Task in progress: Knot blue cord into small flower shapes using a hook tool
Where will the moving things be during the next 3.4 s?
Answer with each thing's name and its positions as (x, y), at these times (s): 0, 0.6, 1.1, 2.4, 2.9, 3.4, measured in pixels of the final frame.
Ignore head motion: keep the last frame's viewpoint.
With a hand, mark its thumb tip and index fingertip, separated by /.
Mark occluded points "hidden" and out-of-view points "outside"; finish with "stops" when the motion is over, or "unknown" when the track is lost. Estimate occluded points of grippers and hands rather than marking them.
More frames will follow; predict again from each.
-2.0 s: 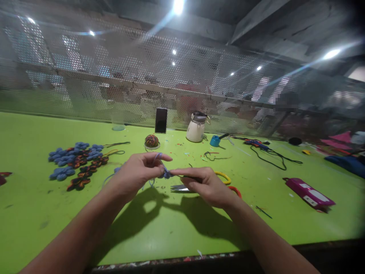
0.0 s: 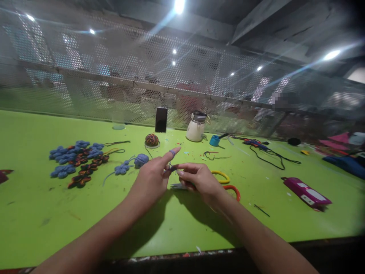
left hand: (173, 171)/(179, 149) (179, 168)/(172, 149) (178, 168)/(161, 145) (176, 168)/(161, 144) (176, 168)/(163, 144) (177, 169)/(169, 147)
right hand: (176, 172)/(172, 168) (180, 170)/(174, 157) (182, 171)/(177, 161) (189, 173)/(183, 170) (187, 173)/(183, 172) (186, 176)/(182, 175)

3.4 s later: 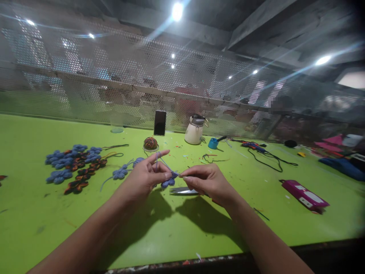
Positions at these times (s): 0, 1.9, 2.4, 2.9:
blue crocheted flower in progress: (169, 180) (168, 181) (171, 183) (192, 161)
left hand: (176, 174)/(168, 151) (177, 172)/(171, 153) (178, 176)/(169, 149) (168, 163)/(159, 145)
right hand: (185, 180)/(181, 179) (172, 175)/(170, 170) (171, 177)/(174, 176) (196, 153)/(196, 158)

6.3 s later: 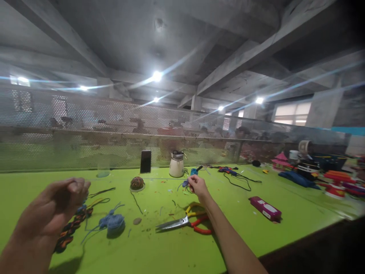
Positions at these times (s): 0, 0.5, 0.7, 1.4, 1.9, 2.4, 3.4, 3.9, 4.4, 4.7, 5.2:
blue crocheted flower in progress: (185, 183) (184, 185) (182, 186) (177, 192) (172, 196) (164, 205) (160, 204) (160, 207) stops
green-handled crochet hook: hidden hidden hidden hidden (175, 190) (168, 198) (167, 207) (169, 208) (166, 206) stops
right hand: (187, 177)/(189, 182) (185, 178)/(187, 183) (184, 179)/(186, 184) (178, 184)/(180, 187) (173, 189)/(176, 192) (165, 195)/(169, 198) (160, 199)/(163, 203) (164, 207)/(162, 203) (163, 209)/(158, 206) (163, 210)/(157, 205) (163, 207)/(157, 202)

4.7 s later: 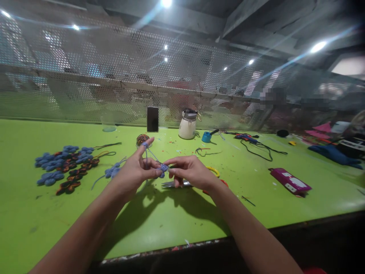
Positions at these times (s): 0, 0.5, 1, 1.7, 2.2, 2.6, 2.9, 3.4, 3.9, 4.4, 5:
blue crocheted flower in progress: (163, 170) (163, 168) (165, 162) (161, 167) (162, 171) (162, 172) (163, 174) (164, 175) (162, 160) (158, 167) (156, 170)
left hand: (166, 171)/(152, 141) (165, 171)/(156, 142) (167, 165)/(162, 141) (160, 165)/(160, 148) (164, 166)/(162, 149) (166, 167)/(164, 151) (167, 167)/(166, 154) (164, 170)/(167, 156) (161, 159)/(154, 138) (162, 164)/(154, 141) (158, 165)/(159, 154)
right hand: (169, 172)/(162, 166) (169, 169)/(162, 162) (168, 162)/(164, 153) (172, 169)/(164, 162) (181, 172)/(167, 167) (183, 173)/(167, 169) (183, 175)/(167, 171) (182, 177)/(166, 173) (165, 164)/(161, 159) (174, 169)/(161, 163) (179, 174)/(161, 168)

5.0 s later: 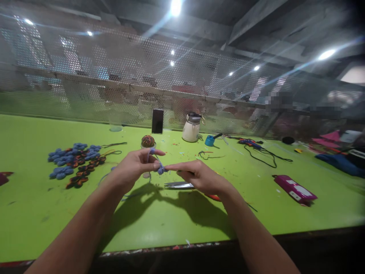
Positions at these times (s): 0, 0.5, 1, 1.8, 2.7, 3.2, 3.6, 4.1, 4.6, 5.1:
blue crocheted flower in progress: (161, 170) (165, 163) (165, 166) (167, 171) (164, 166) (165, 167) (164, 168) (167, 167) (165, 167) (165, 173)
green-handled crochet hook: (177, 171) (180, 163) (177, 163) (177, 169) (178, 162) (182, 163) (181, 165) (178, 165) (178, 168) (175, 170)
left hand: (163, 164)/(164, 155) (165, 163)/(155, 164) (166, 165)/(161, 149) (170, 169)/(158, 139) (166, 162)/(158, 142) (168, 163)/(157, 140) (167, 164)/(159, 142) (169, 164)/(168, 150) (170, 166)/(164, 142) (170, 174)/(165, 144)
right hand: (183, 175)/(166, 168) (179, 168)/(169, 156) (174, 166)/(168, 156) (176, 172)/(167, 168) (176, 165)/(173, 159) (183, 167)/(178, 164) (185, 169)/(180, 166) (178, 165)/(174, 163) (174, 167)/(167, 156) (172, 171)/(166, 166)

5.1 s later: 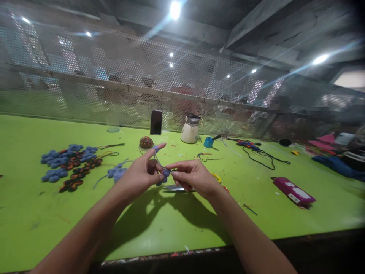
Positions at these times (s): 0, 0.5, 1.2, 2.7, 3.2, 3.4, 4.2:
blue crocheted flower in progress: (164, 176) (165, 168) (163, 172) stops
left hand: (169, 177)/(164, 146) (169, 168)/(163, 147) (164, 173)/(166, 151) (165, 173)/(168, 154) stops
right hand: (171, 174)/(164, 168) (172, 166)/(168, 153) (173, 171)/(164, 161) stops

